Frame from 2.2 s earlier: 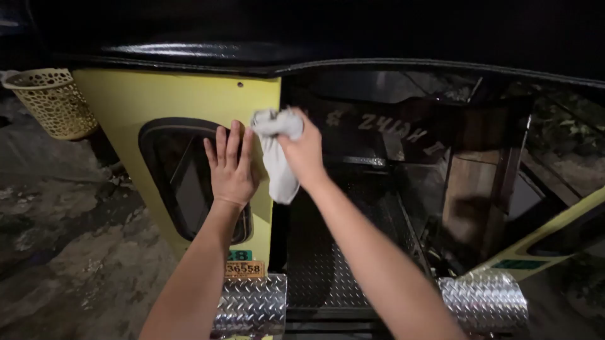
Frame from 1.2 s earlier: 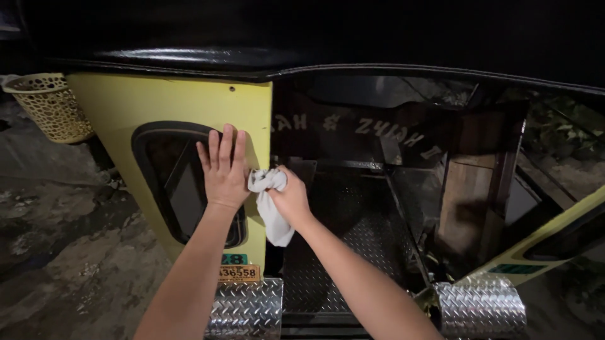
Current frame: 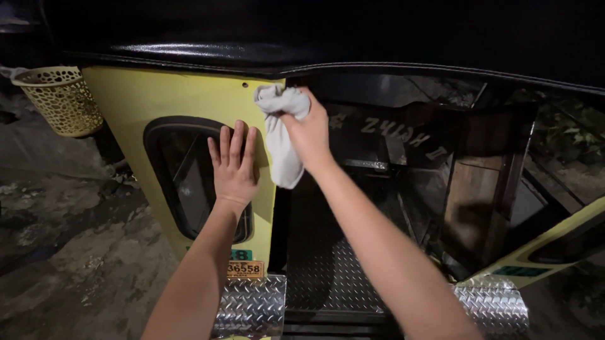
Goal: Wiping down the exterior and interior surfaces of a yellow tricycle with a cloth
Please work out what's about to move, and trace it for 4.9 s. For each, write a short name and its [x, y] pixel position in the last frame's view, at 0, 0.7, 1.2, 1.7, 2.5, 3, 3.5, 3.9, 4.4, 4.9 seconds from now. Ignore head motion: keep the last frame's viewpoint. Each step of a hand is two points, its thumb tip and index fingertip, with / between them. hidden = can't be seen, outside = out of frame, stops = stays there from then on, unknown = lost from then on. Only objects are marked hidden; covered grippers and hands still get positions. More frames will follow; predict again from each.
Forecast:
white cloth: [282, 131] [282, 134] [282, 190] [278, 179] [285, 198] [288, 48] [385, 5] [326, 9] outside outside
left hand: [249, 154]/[255, 128] [250, 156]/[255, 128] [252, 154]/[258, 127] [254, 159]/[256, 130] [258, 159]/[260, 131] [254, 157]/[256, 131] [257, 158]/[257, 133] [284, 78]/[279, 42] outside outside
right hand: [282, 115]/[284, 92] [280, 117]/[283, 92] [277, 174]/[284, 153] [279, 165]/[282, 144] [279, 185]/[284, 165] [263, 73]/[290, 23] [396, 23]/outside [318, 46]/outside outside outside

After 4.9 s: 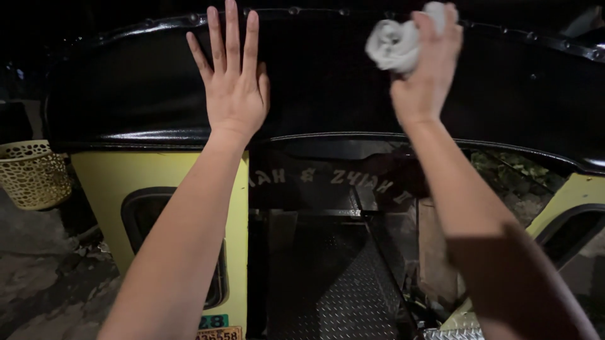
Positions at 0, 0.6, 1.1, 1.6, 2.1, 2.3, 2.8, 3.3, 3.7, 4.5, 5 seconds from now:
white cloth: [405, 42] [363, 47] [331, 75] [384, 64] [392, 55] [410, 62] [366, 73] [363, 80] [417, 74] [419, 73] [368, 73]
left hand: [261, 67]/[252, 13] [267, 69]/[256, 18] [269, 68]/[259, 19] [263, 69]/[255, 12] [262, 75]/[256, 15] [262, 75]/[258, 18] [260, 74]/[257, 23] [254, 69]/[252, 19] [249, 65]/[249, 21] [261, 70]/[261, 26] [313, 77]/[315, 34]
right hand: [402, 62]/[415, 15] [365, 67]/[364, 25] [311, 100]/[304, 50] [365, 84]/[381, 39] [394, 32]/[415, 16] [387, 77]/[409, 36] [345, 82]/[355, 47] [347, 103]/[341, 60] [402, 84]/[421, 49] [399, 93]/[418, 50] [347, 106]/[336, 61]

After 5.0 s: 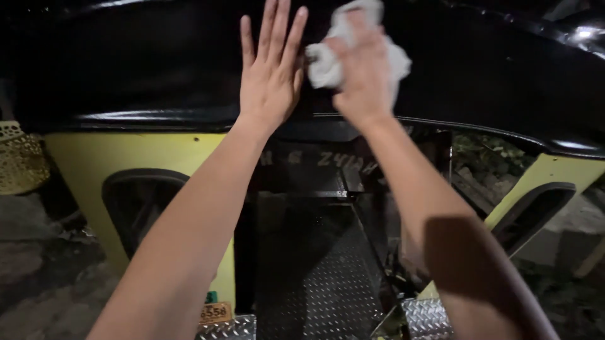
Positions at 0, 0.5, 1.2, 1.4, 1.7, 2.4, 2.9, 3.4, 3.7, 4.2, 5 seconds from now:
white cloth: [357, 52] [385, 29] [420, 31] [433, 28] [472, 31] [474, 63] [462, 44] [433, 32] [497, 31] [490, 31] [524, 29]
left hand: [303, 55]/[304, 10] [373, 51]/[363, 1] [364, 40]/[354, 1] [362, 42]/[352, 2] [363, 39]/outside [358, 38]/[347, 1] [357, 40]/[346, 2] [361, 41]/[349, 2] [360, 40]/[349, 2] [422, 17]/outside [431, 16]/outside
right hand: [337, 85]/[326, 39] [352, 47]/outside [398, 39]/outside [419, 50]/outside [442, 53]/[476, 10] [444, 77]/[475, 43] [437, 68]/[465, 29] [415, 60]/[427, 10] [475, 49]/[497, 7] [473, 48]/[494, 11] [522, 35]/outside

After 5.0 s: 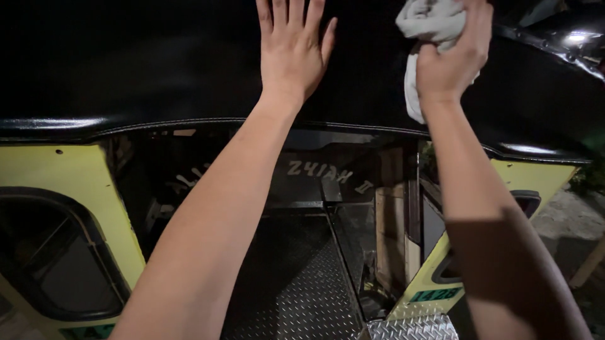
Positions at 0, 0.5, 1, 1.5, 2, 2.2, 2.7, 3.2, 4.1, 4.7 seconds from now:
white cloth: [435, 38] [427, 44] [402, 42] [391, 38] [323, 31] [282, 27] [252, 25] [177, 27] [222, 60] [220, 60]
right hand: [434, 43]/outside [431, 52]/[456, 9] [399, 36]/[429, 5] [381, 30]/outside [313, 33]/outside [265, 26]/outside [246, 35]/outside [157, 40]/outside [214, 77]/[207, 38] [214, 75]/[211, 40]

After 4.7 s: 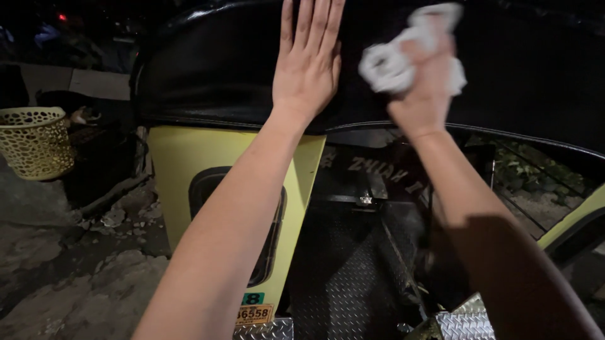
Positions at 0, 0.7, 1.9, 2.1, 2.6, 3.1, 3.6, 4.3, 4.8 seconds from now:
white cloth: [412, 59] [443, 59] [433, 36] [408, 37] [366, 32] [314, 34] [294, 58] [289, 75] [307, 39]
left hand: [340, 49]/outside [342, 48]/outside [336, 44]/outside [286, 22]/outside [247, 27]/outside [240, 22]/outside [223, 18]/outside [224, 18]/outside [222, 23]/outside
right hand: [395, 71]/[415, 41] [440, 55]/[458, 45] [422, 46]/outside [397, 38]/[417, 2] [355, 44]/outside [299, 53]/[293, 4] [267, 83]/[259, 42] [271, 110]/[256, 66] [292, 72]/[292, 19]

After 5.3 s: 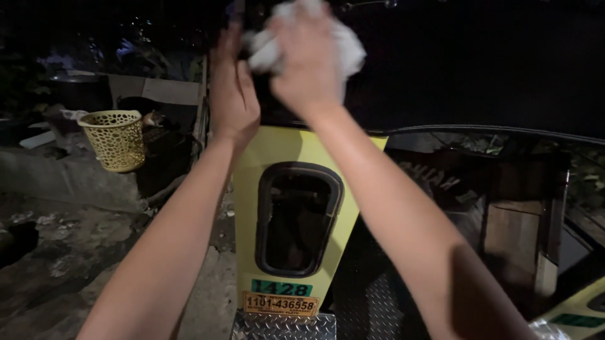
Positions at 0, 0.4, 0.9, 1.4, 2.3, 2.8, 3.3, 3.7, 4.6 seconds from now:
white cloth: [304, 45] [290, 40] [278, 80] [347, 82] [395, 97] [452, 87] [577, 52] [563, 46] outside
left hand: [237, 63]/[234, 25] [215, 57]/[208, 22] [212, 54]/[216, 23] [301, 84]/[301, 44] [351, 81]/[341, 43] [425, 78]/[416, 36] [437, 70]/[446, 21] [478, 57]/[493, 4] [604, 48]/outside
right hand: [282, 64]/[273, 20] [275, 73]/[253, 21] [250, 117]/[227, 76] [322, 98]/[323, 64] [378, 117]/[377, 91] [434, 97]/[451, 62] [535, 71]/[585, 26] [546, 58]/[564, 29] outside

